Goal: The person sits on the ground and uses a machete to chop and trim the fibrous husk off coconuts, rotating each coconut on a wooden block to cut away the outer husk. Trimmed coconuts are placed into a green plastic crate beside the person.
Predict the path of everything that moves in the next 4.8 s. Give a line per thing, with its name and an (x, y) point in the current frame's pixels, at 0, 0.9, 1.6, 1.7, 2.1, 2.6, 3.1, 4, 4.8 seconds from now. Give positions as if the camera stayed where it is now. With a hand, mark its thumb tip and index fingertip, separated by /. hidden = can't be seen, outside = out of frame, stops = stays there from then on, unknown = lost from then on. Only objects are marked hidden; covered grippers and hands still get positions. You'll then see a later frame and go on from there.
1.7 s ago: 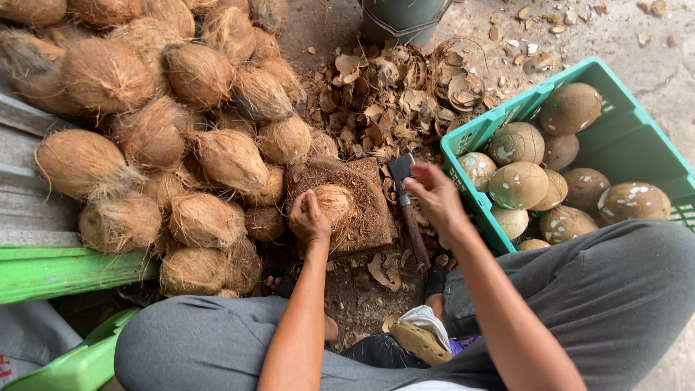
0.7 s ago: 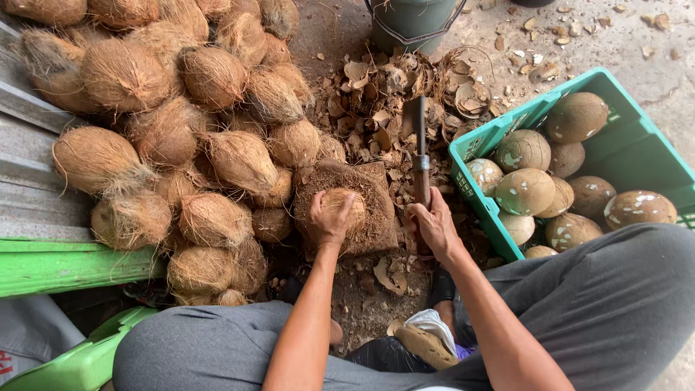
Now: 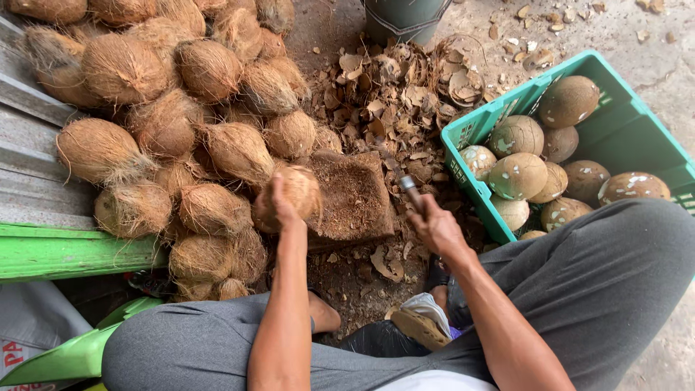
fibrous brown coconut: (289, 198) (332, 209) (334, 207) stops
wooden-handled machete: (407, 186) (386, 217) (386, 212) (385, 207) (379, 215) (382, 214) (391, 207) (375, 218) (384, 201)
left hand: (277, 175)/(277, 183) (317, 195)/(314, 192) (318, 191)/(315, 190) (317, 189)/(315, 189) (315, 186)/(321, 191) (317, 189)/(322, 193) (319, 190)/(320, 192) (334, 187)/(322, 186) (330, 187)/(324, 189)
right hand: (410, 212)/(417, 209) (380, 237)/(389, 236) (379, 234)/(384, 224) (379, 228)/(385, 226) (370, 228)/(381, 238) (375, 233)/(384, 240) (378, 228)/(383, 235) (373, 235)/(385, 237) (376, 225)/(383, 232)

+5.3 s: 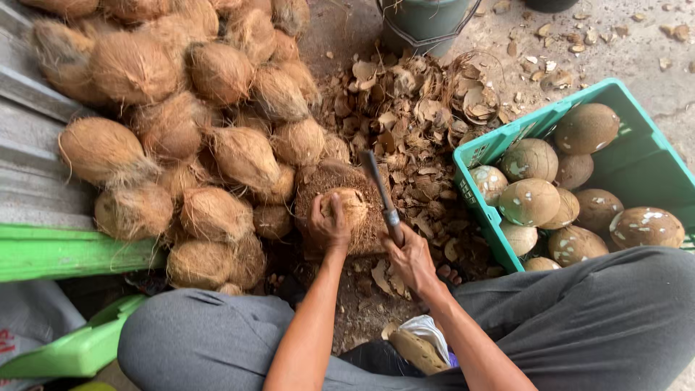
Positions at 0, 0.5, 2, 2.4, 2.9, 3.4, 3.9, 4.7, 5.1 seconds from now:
wooden-handled machete: (391, 218) (392, 225) (383, 220) (382, 222) (377, 227) (397, 214) (407, 209) (388, 221) (384, 224)
left hand: (335, 195)/(328, 196) (332, 193)/(326, 194) (321, 177)/(325, 197) (322, 177)/(325, 197) (325, 182)/(329, 202) (337, 185)/(326, 178) (321, 177)/(327, 197) (327, 181)/(335, 195) (323, 185)/(329, 194)
right hand: (385, 241)/(388, 242) (384, 241)/(390, 252) (371, 236)/(382, 251) (373, 243)/(373, 248) (378, 242)/(379, 244) (387, 230)/(394, 233) (390, 225)/(395, 239) (381, 237)/(382, 236) (377, 240)/(389, 253)

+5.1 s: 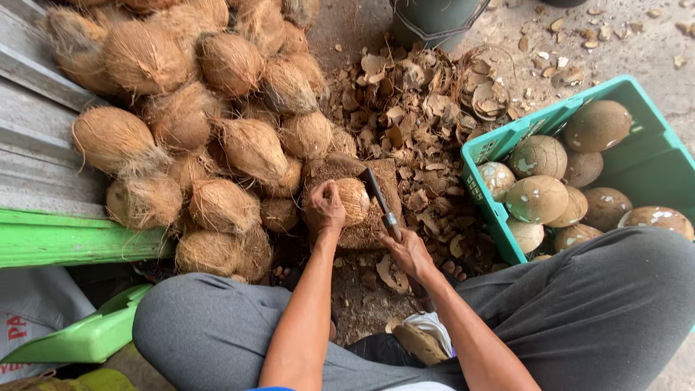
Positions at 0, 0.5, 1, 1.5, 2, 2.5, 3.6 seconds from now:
wooden-handled machete: (390, 220) (389, 227) (401, 216) (389, 221) (391, 215) (398, 208) (390, 229)
right hand: (382, 237)/(394, 250) (381, 241)/(393, 255) (389, 229)/(393, 236) (379, 229)/(388, 244) (381, 225)/(382, 225) (387, 222)/(395, 236) (383, 238)/(387, 242)

